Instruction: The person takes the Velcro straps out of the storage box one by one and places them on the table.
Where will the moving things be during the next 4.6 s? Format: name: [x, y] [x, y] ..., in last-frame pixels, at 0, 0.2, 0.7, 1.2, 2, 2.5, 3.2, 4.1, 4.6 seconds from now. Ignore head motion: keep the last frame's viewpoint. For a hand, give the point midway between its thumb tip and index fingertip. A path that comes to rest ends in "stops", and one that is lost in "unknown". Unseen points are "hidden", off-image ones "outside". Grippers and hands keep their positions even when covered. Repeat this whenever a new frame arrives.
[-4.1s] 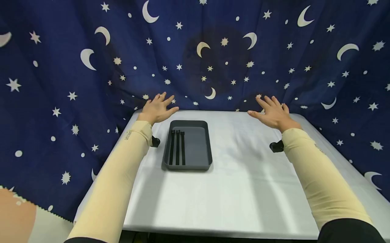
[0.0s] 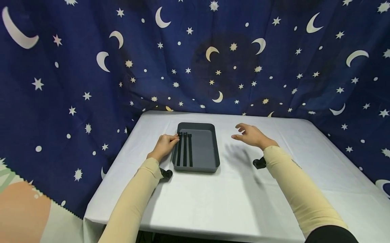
right hand: [240, 132] [240, 133] [238, 134] [230, 134] [224, 137] [221, 140] [216, 143] [212, 146] [209, 149]

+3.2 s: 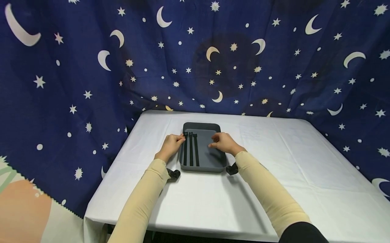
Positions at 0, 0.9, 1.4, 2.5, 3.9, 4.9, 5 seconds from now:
right hand: [217, 142] [212, 146] [210, 148] [204, 152] stops

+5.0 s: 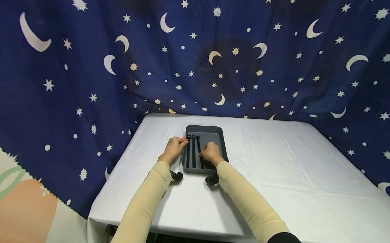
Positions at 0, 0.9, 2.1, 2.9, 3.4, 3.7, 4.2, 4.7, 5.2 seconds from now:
black Velcro strap: [200, 152] [200, 152] [201, 152] [202, 151] [203, 150] [204, 149] [208, 147] [212, 147] [213, 146]
right hand: [208, 155] [207, 155] [208, 154] [209, 152] [209, 151] [210, 151] [214, 148] [217, 147] [220, 147]

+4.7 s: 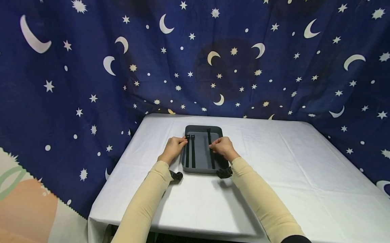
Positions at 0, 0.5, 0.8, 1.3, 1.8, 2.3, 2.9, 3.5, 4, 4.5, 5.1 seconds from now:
black Velcro strap: [211, 146] [212, 146] [213, 146] [213, 146] [214, 145] [215, 145] [214, 145] [214, 145] [218, 145] [220, 145] [223, 144]
right hand: [217, 147] [219, 147] [219, 146] [220, 145] [221, 145] [221, 145] [220, 143] [220, 143] [224, 143] [226, 143] [229, 143]

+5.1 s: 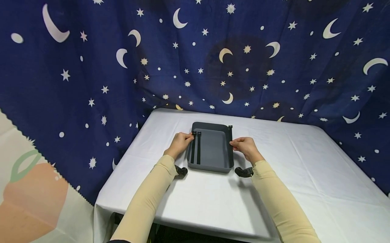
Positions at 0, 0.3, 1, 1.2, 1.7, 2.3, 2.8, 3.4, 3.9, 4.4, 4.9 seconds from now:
black Velcro strap: [231, 144] [233, 144] [237, 147] [237, 148] [235, 151] stops
right hand: [237, 143] [239, 144] [243, 147] [242, 149] [242, 152] [241, 153] [241, 154] stops

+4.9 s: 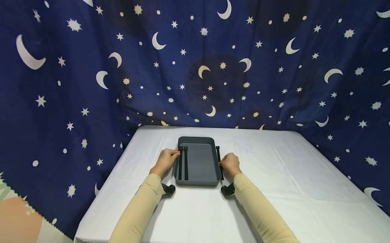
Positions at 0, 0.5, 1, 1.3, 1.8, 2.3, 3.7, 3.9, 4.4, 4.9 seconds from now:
right hand: [228, 165] [227, 165] [227, 164] [227, 160] [222, 154] [216, 154] [192, 167] stops

